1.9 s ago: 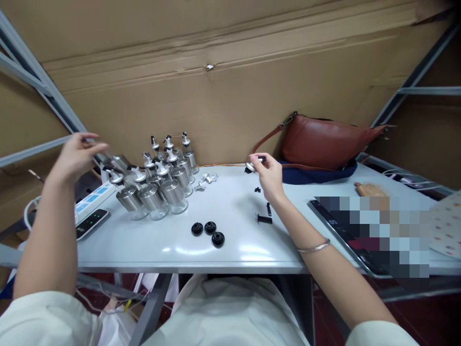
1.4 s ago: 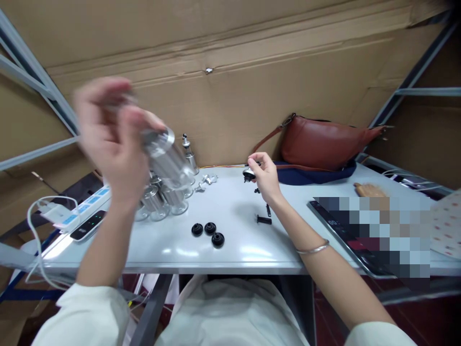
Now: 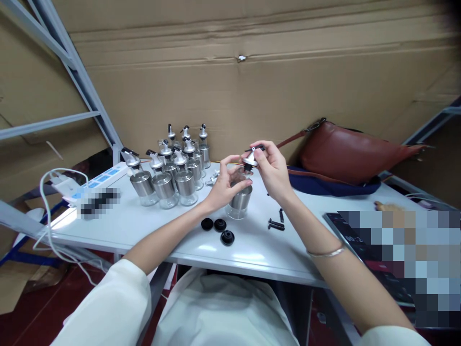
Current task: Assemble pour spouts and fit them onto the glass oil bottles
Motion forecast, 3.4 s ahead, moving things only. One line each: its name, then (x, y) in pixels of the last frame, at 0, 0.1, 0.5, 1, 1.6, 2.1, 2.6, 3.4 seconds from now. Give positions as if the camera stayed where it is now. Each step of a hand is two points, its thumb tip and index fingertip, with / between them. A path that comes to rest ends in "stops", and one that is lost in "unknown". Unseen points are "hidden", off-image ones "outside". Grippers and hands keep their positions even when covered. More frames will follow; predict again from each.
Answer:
glass oil bottle with steel sleeve: (241, 195) (240, 195) (240, 198) (240, 199) (241, 198) (231, 180) (184, 164) (135, 146)
assembled pour spout with black lever: (250, 159) (247, 161) (248, 165) (247, 170) (247, 170) (228, 141) (175, 125) (121, 109)
left hand: (252, 183)/(237, 161) (252, 184)/(238, 162) (251, 184)/(241, 167) (251, 184)/(236, 172) (250, 184)/(235, 175) (235, 157)/(219, 134) unknown
right hand: (253, 149)/(251, 149) (249, 151)/(247, 150) (249, 156)/(245, 155) (246, 161)/(241, 159) (248, 165)/(240, 160) (266, 151)/(268, 134) (266, 156)/(263, 149) (260, 160)/(258, 153)

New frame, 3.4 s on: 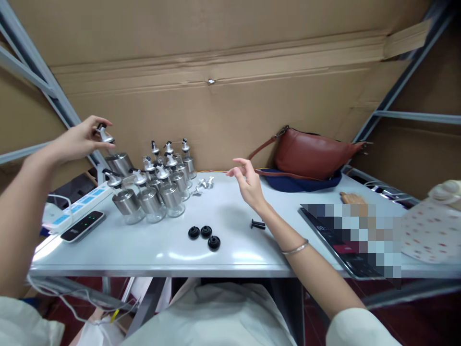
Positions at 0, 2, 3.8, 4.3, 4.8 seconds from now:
glass oil bottle with steel sleeve: (120, 165) (137, 180) stops
assembled pour spout with black lever: (104, 134) (132, 162) stops
round black stopper: (214, 242) (214, 242) (214, 241) (214, 241) (228, 207)
left hand: (122, 144)/(107, 127) (148, 206)/(106, 180) (216, 249)/(220, 240) (214, 247)/(216, 236) (232, 212)/(229, 209)
right hand: (234, 168)/(233, 163) (221, 182)/(219, 181) unknown

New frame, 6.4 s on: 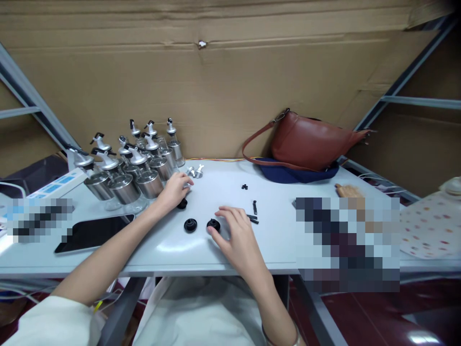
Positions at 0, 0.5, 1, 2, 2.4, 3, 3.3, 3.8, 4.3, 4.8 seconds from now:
silver spout nozzle: (190, 174) (225, 206) (227, 215) (230, 218) (231, 221) (231, 221) (233, 222) (233, 222) (230, 211) (230, 210)
tiny black plug: hidden hidden hidden (244, 187) (244, 187) (247, 187) (246, 186) (248, 179) (237, 198) (235, 199)
left hand: (188, 188)/(193, 186) (223, 211)/(212, 208) (225, 226)/(226, 213) (230, 235)/(232, 223) (231, 239)/(234, 229) (230, 239)/(235, 229) (230, 239)/(235, 231) (231, 237)/(234, 228) (227, 226)/(231, 215) (227, 226)/(230, 214)
right hand: (212, 227)/(214, 217) (233, 215)/(233, 204) (233, 215)/(228, 217) (242, 213)/(235, 218) (255, 182)/(253, 183) (251, 185)/(249, 185) (250, 187)/(250, 185) (249, 180)/(249, 180) (239, 200)/(236, 196) (238, 206)/(236, 196)

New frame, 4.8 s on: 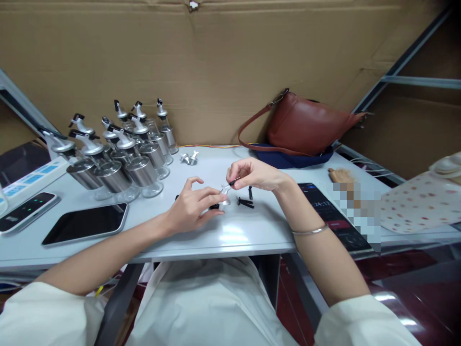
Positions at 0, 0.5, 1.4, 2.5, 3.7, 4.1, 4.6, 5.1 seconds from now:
silver spout nozzle: (225, 195) (226, 196) (227, 201) (227, 200) (221, 175) (218, 171) (216, 173) (214, 176)
left hand: (223, 211)/(226, 199) (223, 212)/(227, 200) (223, 215)/(231, 202) (225, 218)/(227, 195) (206, 173)/(202, 179) (205, 170)/(202, 174) (208, 178)/(207, 174) (208, 184)/(206, 179)
right hand: (234, 191)/(232, 181) (234, 196)/(232, 185) (241, 192)/(220, 188) (239, 192)/(225, 192) (229, 178)/(229, 170) (220, 176)/(227, 167) (219, 179)/(225, 171) (214, 177)/(217, 183)

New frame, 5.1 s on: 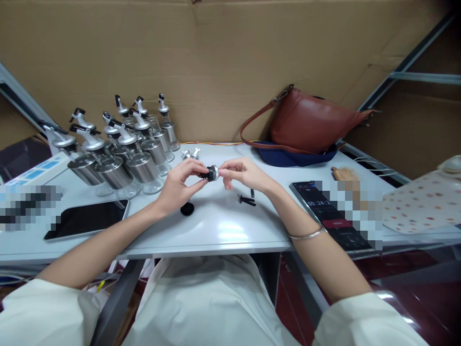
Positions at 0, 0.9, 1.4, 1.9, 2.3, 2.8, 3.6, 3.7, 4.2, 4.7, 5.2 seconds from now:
round black stopper: (209, 174) (208, 176) (208, 173) (214, 183) (208, 176) stops
left hand: (210, 181)/(208, 176) (210, 178)/(205, 177) (210, 176)/(207, 173) (207, 188)/(217, 188) (210, 180)/(206, 175) (213, 182)/(208, 178) (209, 175)/(205, 180) (207, 174)/(207, 180) (213, 185)/(209, 182) (208, 176)/(204, 177) (212, 178)/(209, 178)
right hand: (216, 174)/(219, 180) (217, 180)/(219, 174) (216, 174)/(221, 171) (217, 177)/(225, 187) (218, 178)/(221, 172) (216, 175)/(217, 173) (217, 182)/(218, 174) (217, 184)/(217, 174) (215, 173)/(226, 184) (216, 177)/(218, 175) (213, 177)/(218, 175)

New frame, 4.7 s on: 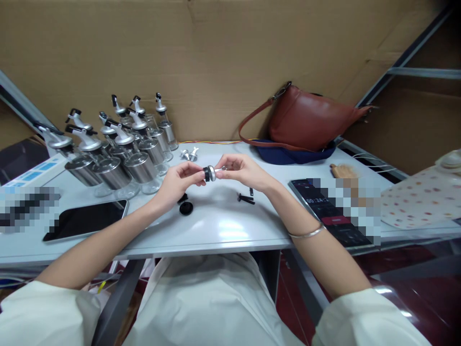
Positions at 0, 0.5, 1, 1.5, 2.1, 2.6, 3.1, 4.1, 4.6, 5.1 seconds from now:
round black stopper: (205, 174) (206, 177) (209, 178) (203, 175) (210, 184) (200, 173) (199, 172) (196, 173) (203, 176) (199, 172)
silver spout nozzle: (212, 173) (213, 174) (216, 177) (208, 175) (216, 184) (205, 172) (204, 172) (202, 171) (209, 176) (204, 171)
left hand: (207, 175)/(203, 176) (210, 177)/(208, 177) (207, 184)/(209, 181) (208, 176)/(201, 177) (209, 189)/(212, 186) (204, 175)/(202, 172) (206, 174)/(200, 171) (204, 170)/(200, 169) (207, 179)/(205, 180) (203, 174)/(197, 172)
right hand: (214, 176)/(217, 174) (212, 176)/(217, 174) (214, 174)/(219, 185) (209, 178)/(214, 177) (214, 184)/(219, 192) (206, 173)/(208, 179) (204, 172)/(208, 179) (205, 173)/(206, 179) (206, 168)/(214, 182) (205, 167)/(207, 177)

